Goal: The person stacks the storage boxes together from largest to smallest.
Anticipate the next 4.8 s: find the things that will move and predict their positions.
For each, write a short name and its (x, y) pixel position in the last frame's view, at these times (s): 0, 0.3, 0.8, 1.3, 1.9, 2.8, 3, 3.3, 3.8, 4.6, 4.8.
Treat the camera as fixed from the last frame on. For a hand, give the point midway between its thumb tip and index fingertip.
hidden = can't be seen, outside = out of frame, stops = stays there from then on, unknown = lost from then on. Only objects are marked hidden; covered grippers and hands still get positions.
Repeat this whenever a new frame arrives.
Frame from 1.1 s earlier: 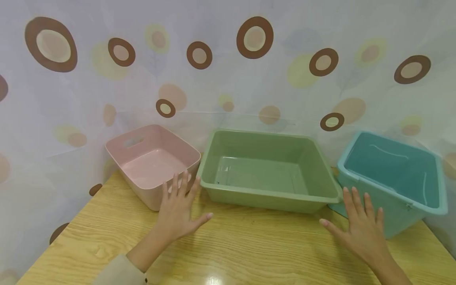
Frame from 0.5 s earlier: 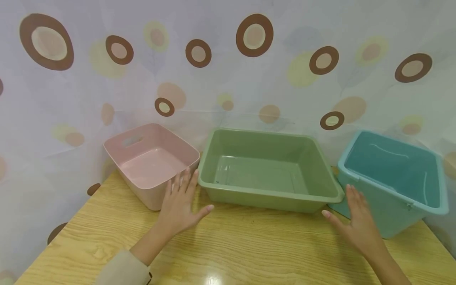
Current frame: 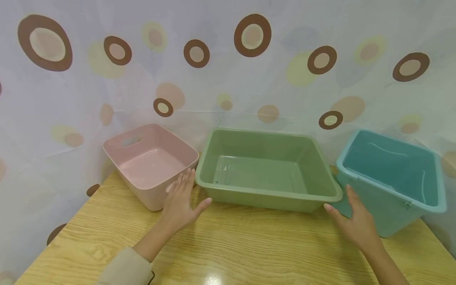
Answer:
left hand: (208, 182) (208, 180) (209, 177) (206, 173) (206, 170) (206, 167) (206, 168) stops

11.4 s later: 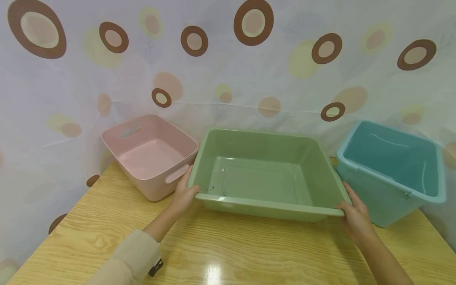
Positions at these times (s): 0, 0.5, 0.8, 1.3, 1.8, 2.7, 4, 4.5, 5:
green rectangular plastic tub: (265, 175) (265, 176) (265, 177) (265, 178) (264, 179) (264, 182) (264, 185) stops
right hand: (341, 191) (342, 193) (341, 193) (342, 194) (343, 196) (344, 199) (346, 203) stops

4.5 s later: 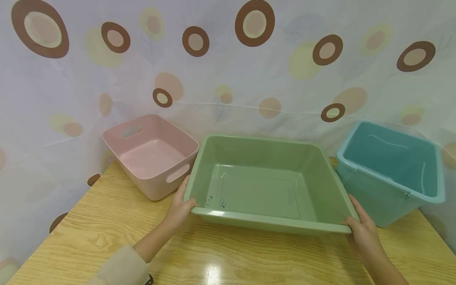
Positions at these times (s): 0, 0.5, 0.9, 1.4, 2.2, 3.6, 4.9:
left hand: (200, 187) (200, 188) (200, 190) (200, 190) (199, 191) (197, 195) (197, 196)
right hand: (347, 203) (347, 206) (348, 207) (349, 208) (349, 209) (350, 213) (351, 215)

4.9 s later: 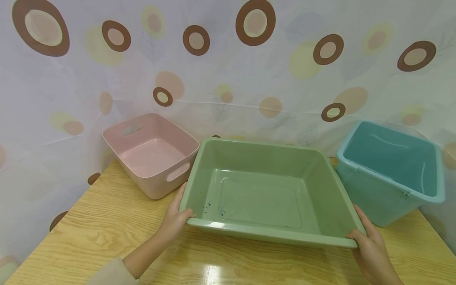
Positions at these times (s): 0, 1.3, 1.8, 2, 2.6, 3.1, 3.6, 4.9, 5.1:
left hand: (198, 195) (197, 192) (187, 187) (182, 186) (164, 184) (147, 183) (133, 173) (116, 153) (116, 151)
right hand: (351, 214) (350, 210) (364, 207) (368, 206) (330, 199) (292, 195) (252, 193) (174, 184) (172, 182)

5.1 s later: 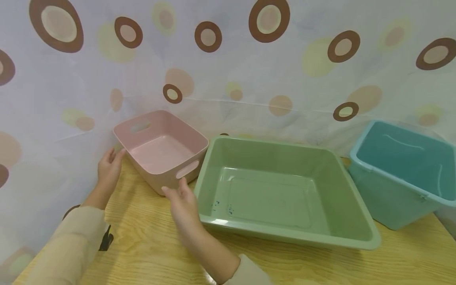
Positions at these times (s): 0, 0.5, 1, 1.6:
right hand: (183, 179) (186, 175) (185, 170) (187, 168)

